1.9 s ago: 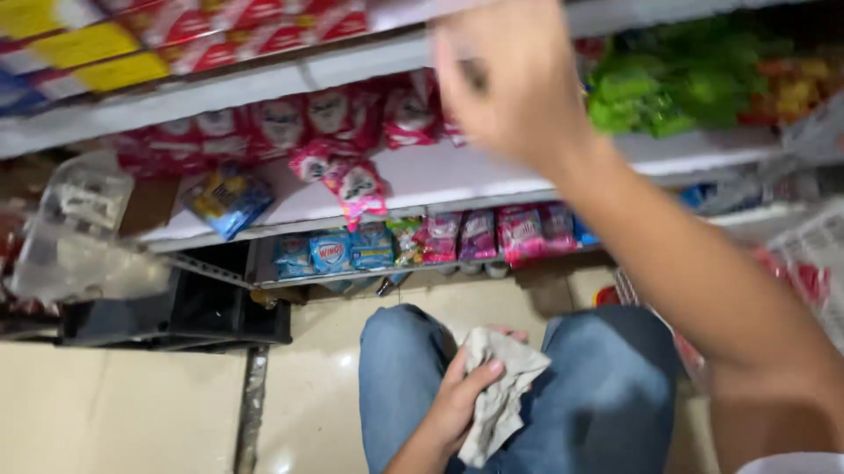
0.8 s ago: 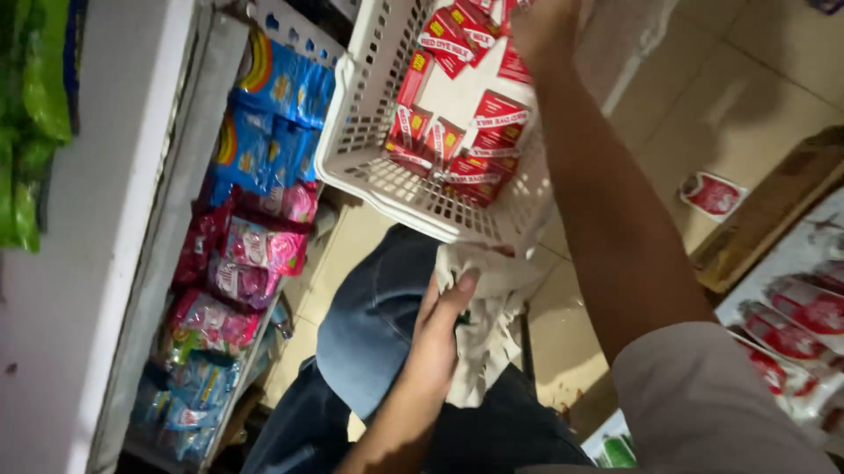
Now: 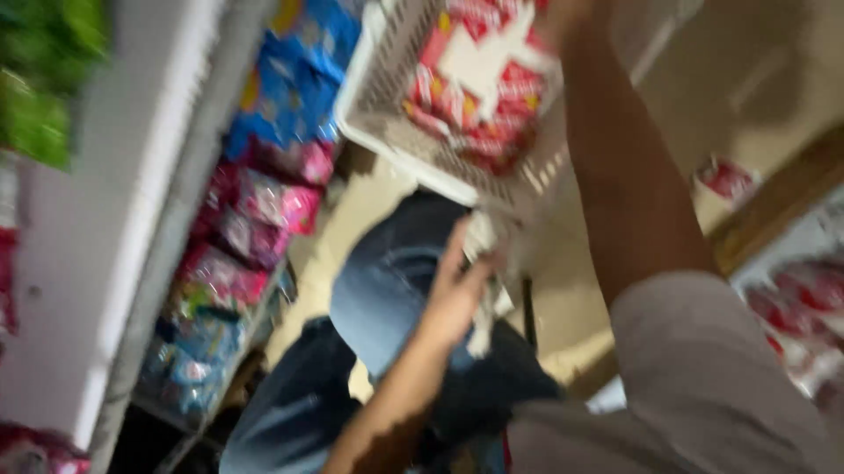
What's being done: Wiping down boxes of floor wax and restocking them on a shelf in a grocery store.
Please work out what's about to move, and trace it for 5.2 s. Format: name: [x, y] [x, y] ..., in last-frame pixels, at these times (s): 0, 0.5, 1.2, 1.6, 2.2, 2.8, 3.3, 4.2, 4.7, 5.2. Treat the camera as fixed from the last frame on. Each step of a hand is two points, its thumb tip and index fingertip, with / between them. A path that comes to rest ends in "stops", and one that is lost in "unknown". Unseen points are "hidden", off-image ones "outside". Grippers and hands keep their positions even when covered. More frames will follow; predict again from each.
white cloth with green scouring pad: [488, 270] [488, 282] [239, 379] outside outside outside outside outside outside outside
red floor wax box: hidden hidden [335, 356] [211, 422] outside outside outside outside outside outside
left hand: [491, 257]/[487, 220] [501, 272]/[489, 238] [257, 365]/[191, 376] outside outside outside outside outside outside outside
right hand: [537, 47]/[554, 4] [518, 74]/[521, 47] [288, 324]/[241, 283] [164, 426]/[141, 374] outside outside outside outside outside outside

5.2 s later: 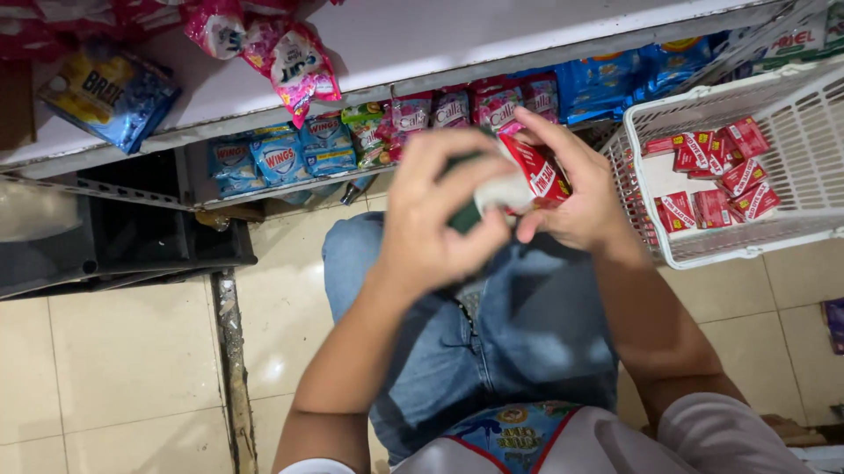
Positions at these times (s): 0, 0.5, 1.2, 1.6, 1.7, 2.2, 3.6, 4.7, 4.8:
white cloth with green scouring pad: [485, 192] [461, 164] [490, 212] [474, 220] [470, 197] [500, 217] [473, 218] [511, 216] [496, 195]
red floor wax box: [534, 171] [524, 191] [541, 172] [535, 181] [533, 180] [537, 173] [519, 174] [521, 154] [511, 153]
left hand: [496, 208]/[502, 165] [467, 172]/[473, 134] [493, 228]/[492, 193] [482, 221]/[484, 192] [478, 201]/[469, 165] [515, 229]/[511, 196] [511, 219]/[448, 196] [539, 226]/[516, 189] [533, 204]/[502, 167]
right hand: [502, 238]/[525, 114] [502, 253]/[529, 129] [595, 130]/[534, 125] [598, 134]/[544, 130] [584, 142]/[528, 133] [577, 136]/[541, 113] [508, 203]/[558, 130] [591, 134]/[490, 114] [570, 149]/[480, 131]

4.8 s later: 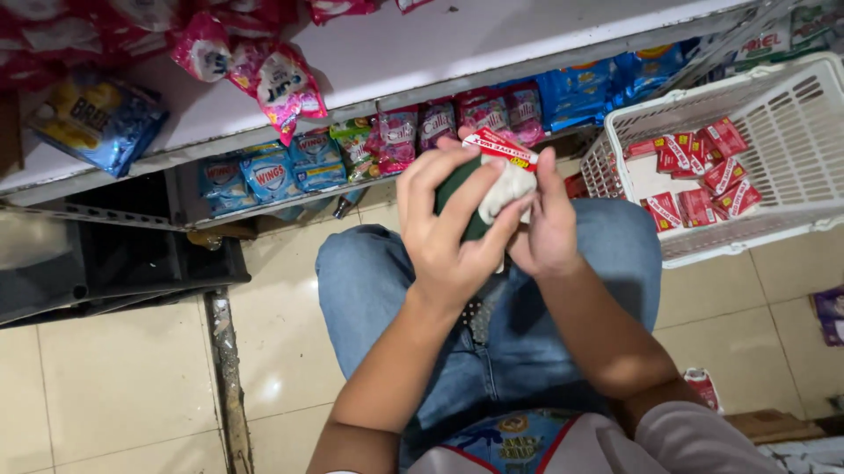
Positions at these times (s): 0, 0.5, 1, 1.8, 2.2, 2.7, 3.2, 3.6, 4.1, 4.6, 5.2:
white cloth with green scouring pad: [488, 195] [493, 216] [472, 195] [499, 204] [475, 212] [490, 250] [447, 219] [438, 235] [451, 213] [460, 202] [461, 272]
red floor wax box: [501, 155] [507, 168] [529, 150] [519, 133] [514, 202] [527, 179] [501, 215] [514, 199] [453, 82] [368, 157] [442, 176]
left hand: [524, 202]/[493, 168] [531, 215]/[497, 185] [510, 190]/[471, 156] [519, 214]/[501, 179] [490, 234]/[499, 192] [510, 263]/[505, 221] [463, 211]/[465, 183] [444, 229]/[446, 192] [436, 188]/[411, 136] [470, 193]/[455, 156] [468, 251]/[468, 238]
right hand: [557, 149]/[471, 136] [542, 170]/[488, 125] [573, 167]/[514, 90] [564, 112]/[517, 107] [534, 154]/[494, 147] [552, 136]/[524, 129] [516, 187]/[495, 121] [493, 200]/[510, 98] [499, 88]/[505, 49] [420, 92]/[392, 68] [455, 210]/[458, 207]

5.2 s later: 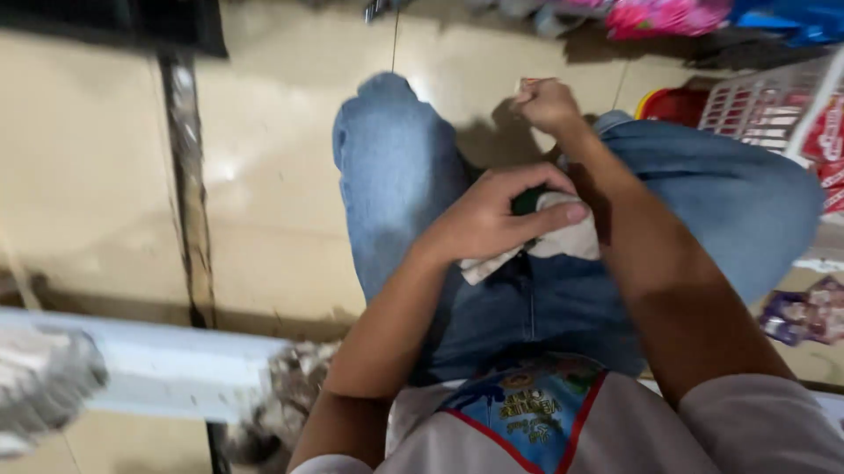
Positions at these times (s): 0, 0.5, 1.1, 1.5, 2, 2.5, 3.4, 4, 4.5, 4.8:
white cloth with green scouring pad: [547, 228] [512, 194] [494, 152] [480, 122] [462, 80] [580, 165] [556, 212] [592, 130] [584, 94] [609, 29]
red floor wax box: [532, 55] [533, 66] [566, 101] [538, 106] [508, 142] [597, 187] [626, 183] [713, 155] outside [754, 159]
left hand: [574, 209]/[574, 186] [527, 190]/[509, 174] [616, 278]/[624, 265] [600, 199]/[577, 180] [474, 87]/[441, 65] [572, 177]/[572, 127] [595, 239]/[522, 150] [697, 201]/[604, 53] [526, 111]/[545, 20] [696, 126]/outside
right hand: [514, 103]/[518, 100] [511, 129]/[515, 134] [514, 86]/[512, 93] [554, 98]/[536, 101] [580, 114]/[498, 89] [610, 138]/[569, 115] [687, 134]/[599, 81] [681, 200]/[722, 92] unknown

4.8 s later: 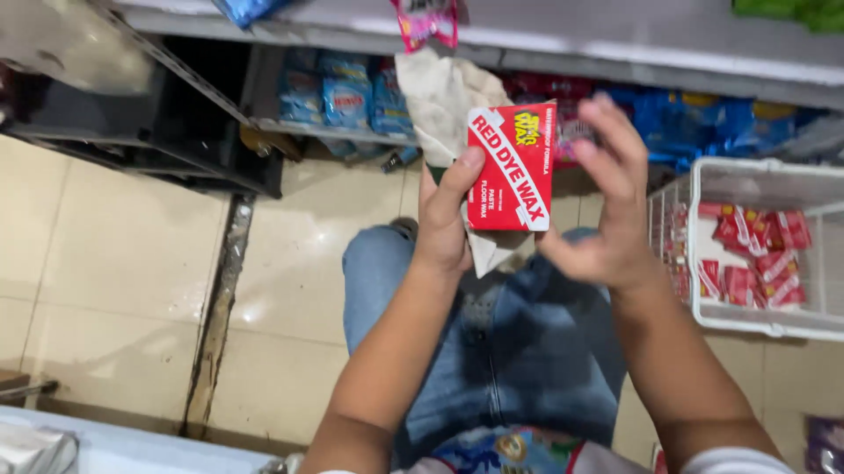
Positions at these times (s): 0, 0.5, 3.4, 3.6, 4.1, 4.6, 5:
white cloth with green scouring pad: [448, 125] [459, 193] [656, 318] [648, 308] [624, 298] [613, 270] [538, 232]
red floor wax box: [709, 279] [709, 279] hidden hidden [659, 288] [718, 258] [518, 206]
left hand: [476, 151]/[470, 106] [474, 233]/[491, 164] [670, 310]/[667, 298] [659, 298]/[652, 287] [642, 283]/[634, 270] [614, 252]/[603, 246] [543, 240]/[538, 215]
right hand: [532, 214]/[563, 157] [525, 240]/[567, 153] [705, 274]/[727, 277] [666, 269]/[709, 265] [671, 278]/[697, 284] [719, 266]/[723, 267] [550, 222]/[560, 201]

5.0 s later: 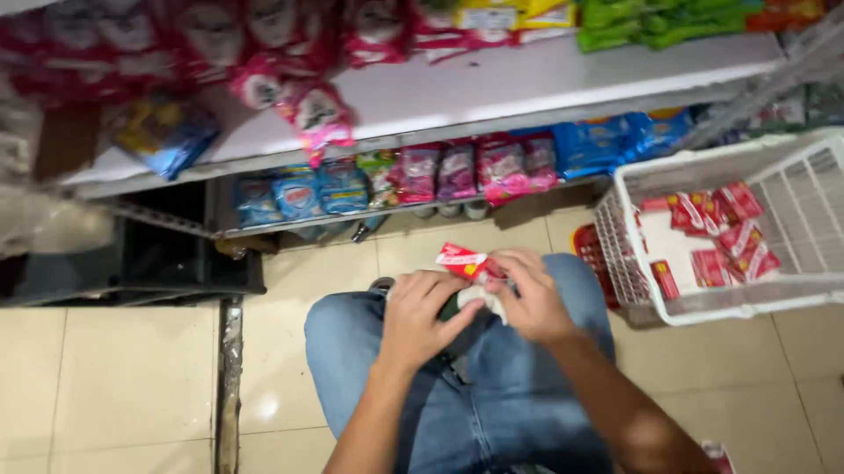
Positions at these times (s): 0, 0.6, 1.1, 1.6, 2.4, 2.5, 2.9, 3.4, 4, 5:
white cloth with green scouring pad: [472, 304] [382, 348] [432, 359] [421, 357] [423, 341] [439, 343] [378, 338] [394, 332] [409, 340] [455, 359]
red floor wax box: [468, 263] [429, 306] [452, 294] [456, 317] [469, 317] [471, 297] [427, 330] [438, 317] [431, 300] [468, 294]
left hand: [478, 311]/[468, 288] [410, 375]/[374, 345] [465, 364]/[427, 343] [462, 361]/[421, 341] [440, 333]/[414, 311] [454, 343]/[429, 320] [396, 331]/[369, 317] [415, 325]/[393, 304] [428, 335]/[405, 309] [478, 364]/[456, 336]
right hand: [489, 283]/[493, 261] [435, 348]/[454, 301] [472, 318]/[460, 267] [488, 315]/[461, 274] [462, 323]/[474, 278] [468, 297]/[478, 262] [421, 328]/[411, 277] [454, 330]/[456, 266] [452, 312]/[441, 258] [501, 282]/[473, 246]

